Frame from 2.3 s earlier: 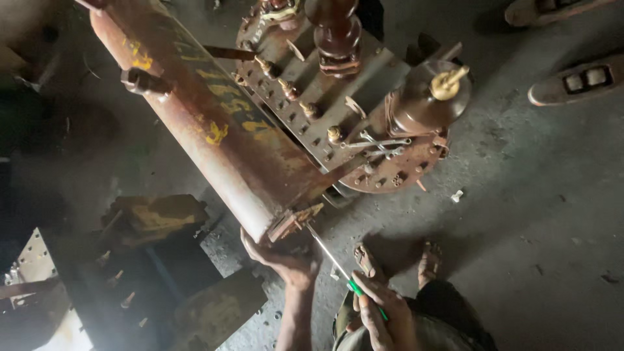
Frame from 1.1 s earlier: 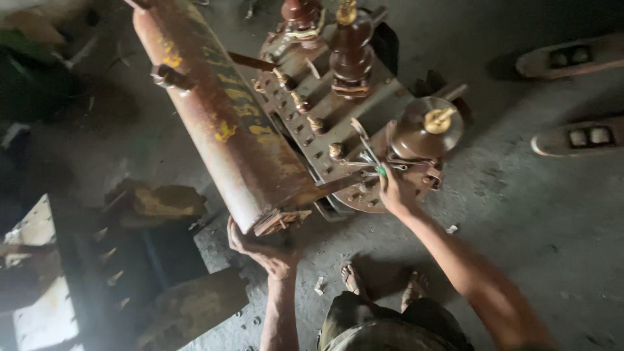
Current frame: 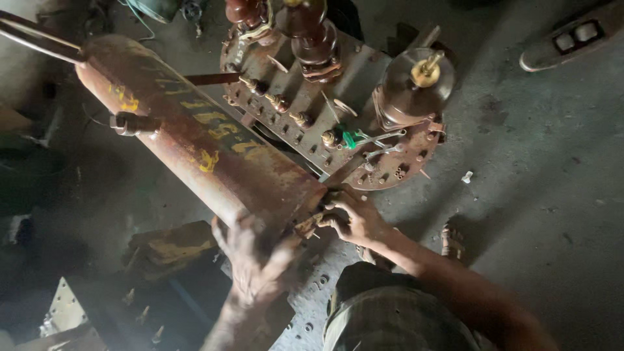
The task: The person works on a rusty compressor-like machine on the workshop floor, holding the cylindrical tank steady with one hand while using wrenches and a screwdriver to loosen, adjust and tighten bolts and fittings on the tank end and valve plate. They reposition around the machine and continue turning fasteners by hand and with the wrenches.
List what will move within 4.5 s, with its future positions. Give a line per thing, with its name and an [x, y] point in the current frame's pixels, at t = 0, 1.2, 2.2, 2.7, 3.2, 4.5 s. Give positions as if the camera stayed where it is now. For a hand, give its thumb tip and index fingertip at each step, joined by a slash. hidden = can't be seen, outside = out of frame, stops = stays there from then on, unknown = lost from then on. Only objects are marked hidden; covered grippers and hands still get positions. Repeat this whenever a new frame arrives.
small metal nut: hidden [403, 185] [332, 234] [326, 229] [323, 225] [330, 228]
left hand: [289, 258]/[290, 229] [305, 251]/[306, 231] [295, 260]/[301, 232] [295, 258]/[302, 229] [293, 258]/[306, 227] [293, 252]/[306, 224]
right hand: [323, 218]/[329, 204] [403, 179]/[412, 174] [324, 240]/[333, 230] [322, 235]/[332, 226] [328, 231]/[336, 221] [340, 219]/[335, 231]

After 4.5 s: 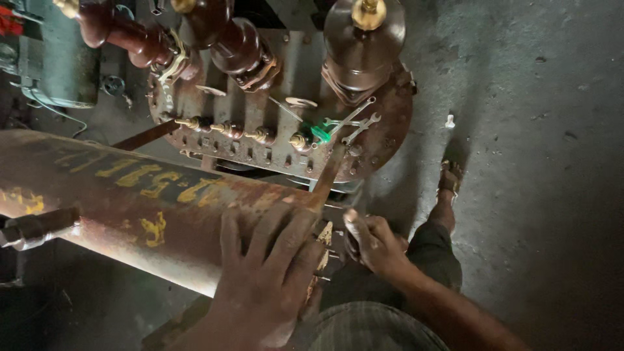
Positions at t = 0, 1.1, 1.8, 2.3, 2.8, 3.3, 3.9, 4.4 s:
right hand: [348, 217]/[349, 233] [340, 219]/[339, 229] [360, 245]/[350, 233] [351, 269]/[345, 260] [352, 259]/[356, 258] [335, 217]/[344, 241] [349, 239]/[349, 236] [337, 234]/[342, 237]

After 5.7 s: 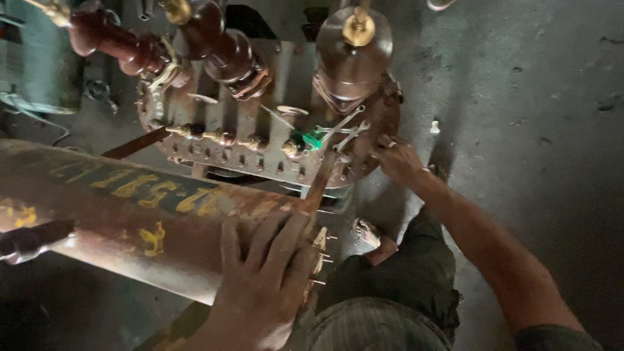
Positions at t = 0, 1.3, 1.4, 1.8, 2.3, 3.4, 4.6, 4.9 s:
small metal nut: [374, 153] [319, 262] [321, 260] [324, 256] [327, 252] hidden hidden hidden
left hand: [313, 291]/[309, 250] [299, 304]/[305, 248] [300, 308]/[303, 250] [306, 301]/[303, 243] [304, 297]/[301, 248] [309, 298]/[306, 245] [329, 306]/[304, 250] [331, 309]/[306, 248]
right hand: [379, 156]/[366, 149] [331, 271]/[328, 250] [332, 271]/[330, 247] [344, 258]/[345, 237] [328, 270]/[334, 250] [330, 269]/[345, 259] [343, 253]/[341, 239] [346, 251]/[346, 238]

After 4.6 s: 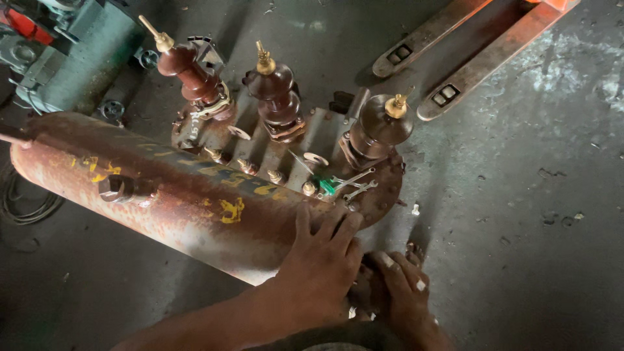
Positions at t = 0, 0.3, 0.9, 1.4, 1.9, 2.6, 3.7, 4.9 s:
left hand: [361, 304]/[348, 251] [362, 306]/[350, 250] [366, 299]/[350, 249] [356, 298]/[348, 249] [359, 296]/[352, 249] [354, 300]/[350, 247] [355, 289]/[353, 244] [356, 297]/[355, 245]
right hand: [369, 268]/[373, 252] [370, 268]/[376, 252] [372, 267]/[375, 253] [371, 265]/[376, 258] [379, 258]/[370, 257] [376, 268]/[383, 258] [373, 268]/[383, 256] [376, 249]/[377, 263]

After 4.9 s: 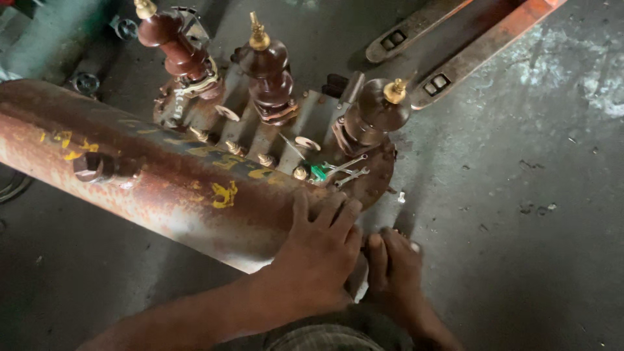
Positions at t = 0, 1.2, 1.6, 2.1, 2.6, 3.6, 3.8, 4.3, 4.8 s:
small metal nut: hidden hidden hidden hidden hidden hidden [352, 273] [342, 263] [350, 266]
left hand: [351, 283]/[352, 231] [338, 279]/[358, 223] [330, 291]/[348, 228] [326, 291]/[343, 234] [333, 281]/[339, 238] [340, 276]/[344, 236] [341, 282]/[347, 233] [330, 293]/[346, 232] [336, 282]/[347, 231]
right hand: [371, 235]/[371, 249] [340, 251]/[346, 266] [329, 273]/[350, 243] [337, 270]/[344, 258] [372, 221]/[373, 213] [368, 207]/[374, 203] [361, 276]/[368, 265] [346, 268]/[357, 251] [360, 268]/[362, 252]

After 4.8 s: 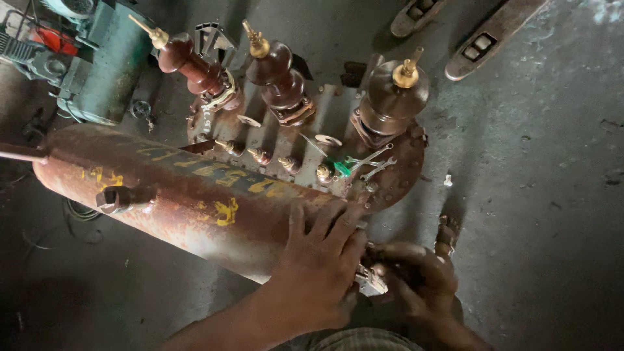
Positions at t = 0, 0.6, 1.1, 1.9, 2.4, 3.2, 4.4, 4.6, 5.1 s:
left hand: [351, 289]/[358, 235] [351, 296]/[356, 237] [344, 296]/[353, 238] [349, 288]/[355, 236] [348, 289]/[354, 243] [349, 287]/[356, 236] [348, 301]/[362, 230] [344, 302]/[361, 239] [340, 304]/[361, 227]
right hand: [383, 271]/[383, 253] [369, 266]/[381, 252] [372, 264]/[380, 250] [375, 256]/[381, 247] [373, 265]/[381, 242] [375, 267]/[383, 242] [359, 285]/[368, 254] [348, 271]/[357, 249] [360, 272]/[363, 254]

